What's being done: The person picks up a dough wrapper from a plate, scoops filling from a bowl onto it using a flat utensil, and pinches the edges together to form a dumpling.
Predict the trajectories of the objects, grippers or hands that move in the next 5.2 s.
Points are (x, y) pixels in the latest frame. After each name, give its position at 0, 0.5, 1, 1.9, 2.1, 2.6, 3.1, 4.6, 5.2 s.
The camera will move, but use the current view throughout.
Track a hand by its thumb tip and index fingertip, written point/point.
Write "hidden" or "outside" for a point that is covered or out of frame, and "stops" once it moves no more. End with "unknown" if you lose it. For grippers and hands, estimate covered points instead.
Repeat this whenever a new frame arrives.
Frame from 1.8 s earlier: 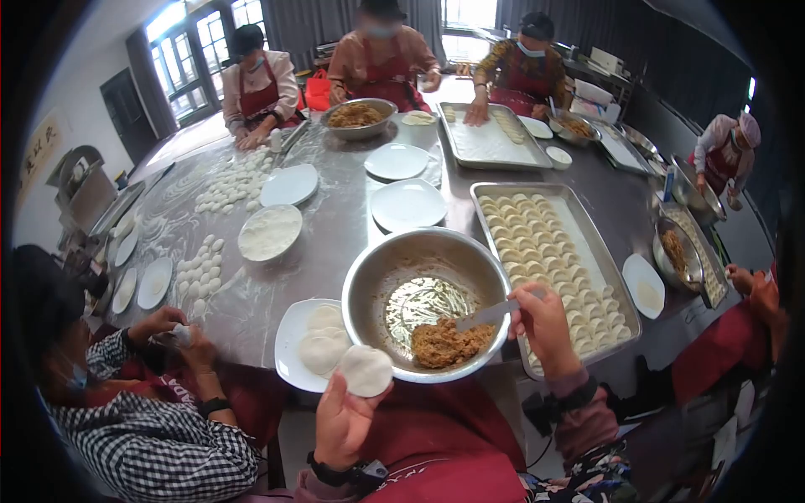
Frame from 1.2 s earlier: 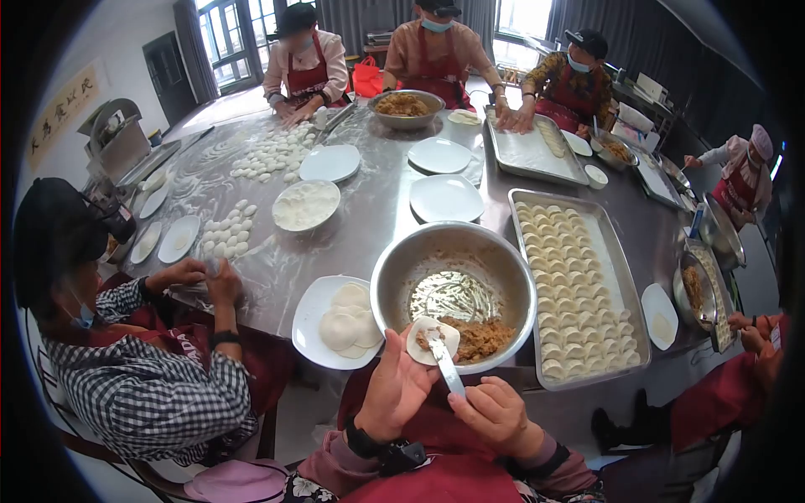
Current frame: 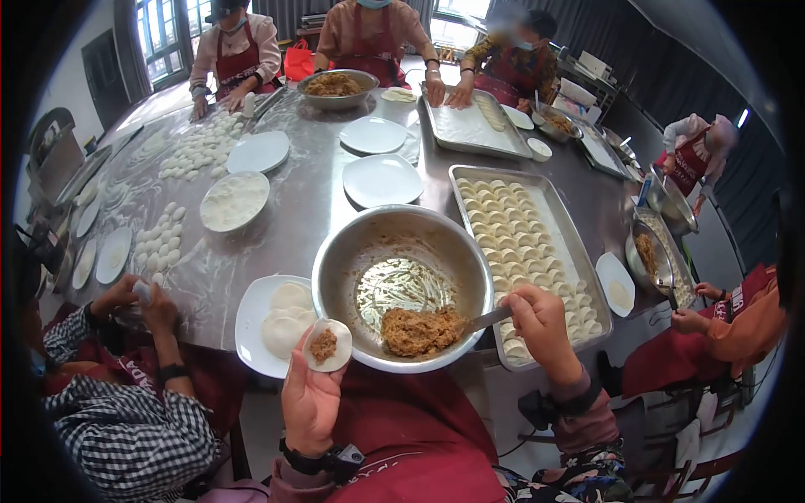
round dumpling wrapper: (327, 346) (355, 346) (385, 350) (368, 351) (368, 351) (368, 352) (367, 351) (383, 361) (378, 361)
flat metal spatula: (491, 318) (450, 322) (434, 361) (482, 326) (496, 312) (486, 318) (486, 321) (440, 347) (431, 380)
left hand: (291, 350)/(317, 325) (318, 347)/(344, 323) (341, 347)/(376, 324) (326, 352)/(360, 326) (325, 352)/(358, 328) (327, 353)/(355, 332) (328, 353)/(357, 330) (326, 359)/(371, 335) (325, 354)/(373, 333)
right hand: (510, 300)/(505, 306) (507, 315)/(488, 317) (489, 384)/(482, 375) (510, 338)/(506, 330) (512, 312)/(507, 310) (505, 307)/(504, 306) (526, 310)/(514, 314) (501, 342)/(486, 342) (465, 416)/(462, 412)

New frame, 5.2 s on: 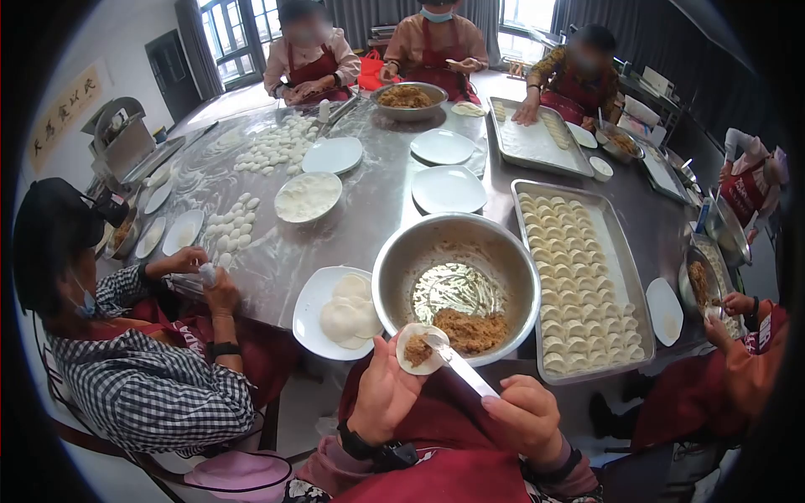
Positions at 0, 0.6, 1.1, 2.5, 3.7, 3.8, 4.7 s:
round dumpling wrapper: (421, 348) (350, 325) (417, 362) (488, 408) (466, 396) stops
flat metal spatula: (464, 370) (540, 344) (519, 341) (511, 345) stops
left hand: (374, 334)/(421, 324) (316, 317)/(340, 303) (376, 347)/(405, 336) (483, 412)/(492, 382) (465, 413)/(473, 378) (462, 411)/(468, 371) (475, 405)/(480, 367)
right hand: (489, 410)/(486, 402) (564, 354)/(565, 348) (534, 346)/(537, 332) (494, 421)/(505, 416) (489, 394)/(495, 374) (496, 384)/(501, 369) (482, 400)/(491, 395)

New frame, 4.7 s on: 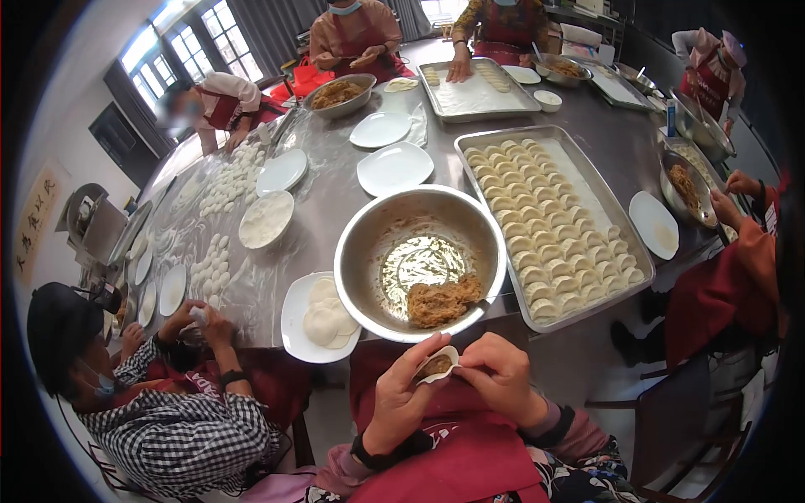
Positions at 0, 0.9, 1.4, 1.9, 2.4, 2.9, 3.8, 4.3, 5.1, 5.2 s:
round dumpling wrapper: (436, 366) (438, 366) (439, 371) (436, 369) (437, 374) (440, 368) (421, 355) (420, 358) (383, 354) (384, 350)
flat metal spatula: (481, 304) (481, 304) (481, 304) (481, 304) (481, 304) (481, 304) (481, 304) (481, 304) (462, 306) (467, 293)
left hand: (447, 376)/(439, 337) (448, 377)/(442, 350) (451, 383)/(449, 356) (445, 379)/(445, 349) (453, 381)/(444, 343) (444, 374)/(446, 345) (430, 368)/(421, 329) (417, 362)/(415, 332) (391, 364)/(384, 331) (390, 359)/(380, 324)
right hand: (456, 369)/(462, 362) (458, 368)/(462, 355) (459, 368)/(464, 362) (453, 373)/(459, 366) (455, 373)/(459, 366) (451, 370)/(458, 362) (436, 356)/(442, 351) (489, 343)/(497, 329) (461, 298)/(461, 295) (484, 280)/(483, 279)

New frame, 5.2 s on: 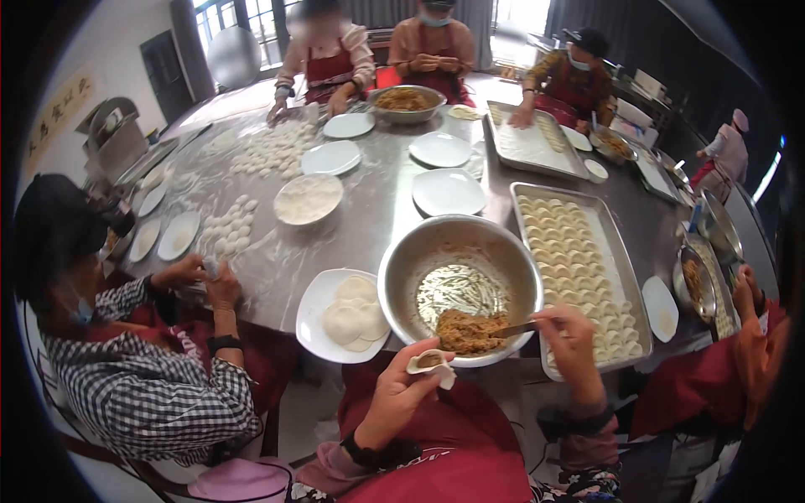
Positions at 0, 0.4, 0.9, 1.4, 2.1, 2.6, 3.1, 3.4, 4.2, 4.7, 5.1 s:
round dumpling wrapper: (431, 366) (456, 363) (463, 372) (446, 368) (447, 375) (447, 376) (446, 374) (448, 376) (431, 366) (458, 377) (455, 382)
flat metal spatula: (519, 329) (518, 348) (518, 358) (528, 372) (515, 379) (523, 376) (520, 377) (518, 381) (508, 340) stops
left hand: (435, 375)/(433, 340) (458, 375)/(461, 342) (466, 384)/(472, 353) (453, 375)/(450, 345) (451, 377)/(453, 352) (455, 381)/(455, 356) (456, 382)/(457, 355) (459, 382)/(456, 354) (434, 372)/(434, 346) (454, 386)/(460, 362) (454, 389)/(463, 364)
right hand: (539, 321)/(538, 320) (570, 352)/(561, 346) (548, 365)/(544, 358) (572, 370)/(572, 362) (556, 373)/(553, 370) (559, 375)/(558, 371) (550, 380)/(550, 376) (542, 386)/(545, 380) (536, 349)/(534, 346) (487, 379)/(502, 355) (465, 388)/(473, 376)

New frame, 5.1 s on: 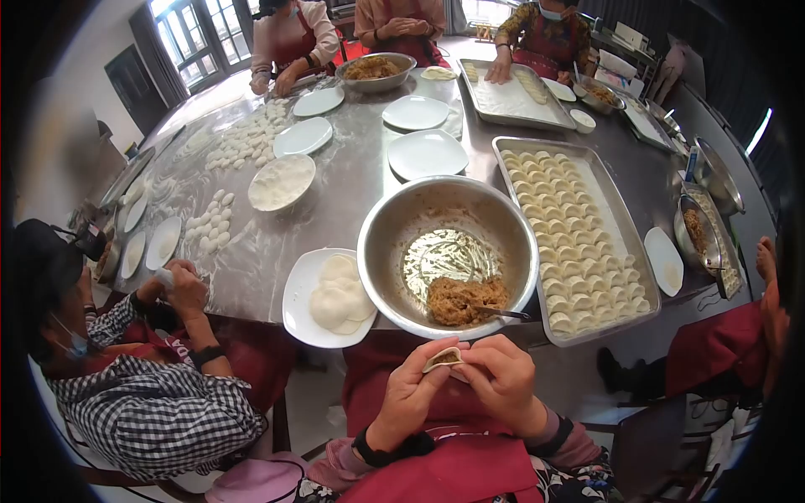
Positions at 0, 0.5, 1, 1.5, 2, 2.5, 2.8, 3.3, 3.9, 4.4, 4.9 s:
round dumpling wrapper: (445, 361) (452, 365) (444, 358) (447, 365) (447, 364) (454, 366) (451, 366) (456, 369) (459, 370) (462, 382) (475, 350)
left hand: (445, 369)/(453, 340) (452, 375)/(458, 345) (436, 360)/(440, 335) (448, 372)/(453, 350) (442, 363)/(443, 336) (451, 370)/(453, 340) (445, 365)/(445, 332) (454, 373)/(459, 341) (454, 375)/(451, 336) (459, 376)/(463, 347) (471, 358)/(465, 333)
right hand: (458, 367)/(464, 353) (464, 364)/(472, 354) (454, 363)/(461, 355) (455, 363)/(463, 358) (454, 362)/(459, 354) (456, 359)/(462, 349) (455, 363)/(460, 354) (456, 360)/(461, 351) (457, 366)/(459, 343) (457, 369)/(453, 360) (469, 352)/(463, 341)

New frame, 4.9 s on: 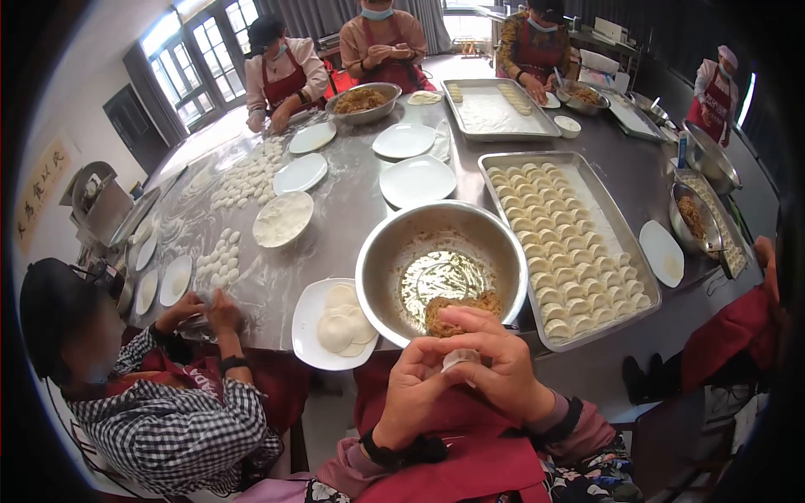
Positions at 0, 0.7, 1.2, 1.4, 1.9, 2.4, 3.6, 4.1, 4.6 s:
round dumpling wrapper: (460, 361) (454, 360) (466, 360) (463, 362) (466, 364) (462, 371) hidden hidden (447, 390)
left hand: (459, 369)/(451, 346) (450, 370)/(448, 338) (418, 365)/(453, 340) (419, 364)/(459, 337) (415, 358)/(463, 342) (414, 357)/(465, 345) (430, 353)/(474, 353) stops
right hand: (454, 362)/(445, 352) (460, 360)/(454, 345) (460, 361)/(462, 330) (474, 354)/(470, 333) (475, 357)/(470, 333) (468, 361)/(464, 344) (454, 385)/(451, 379) stops

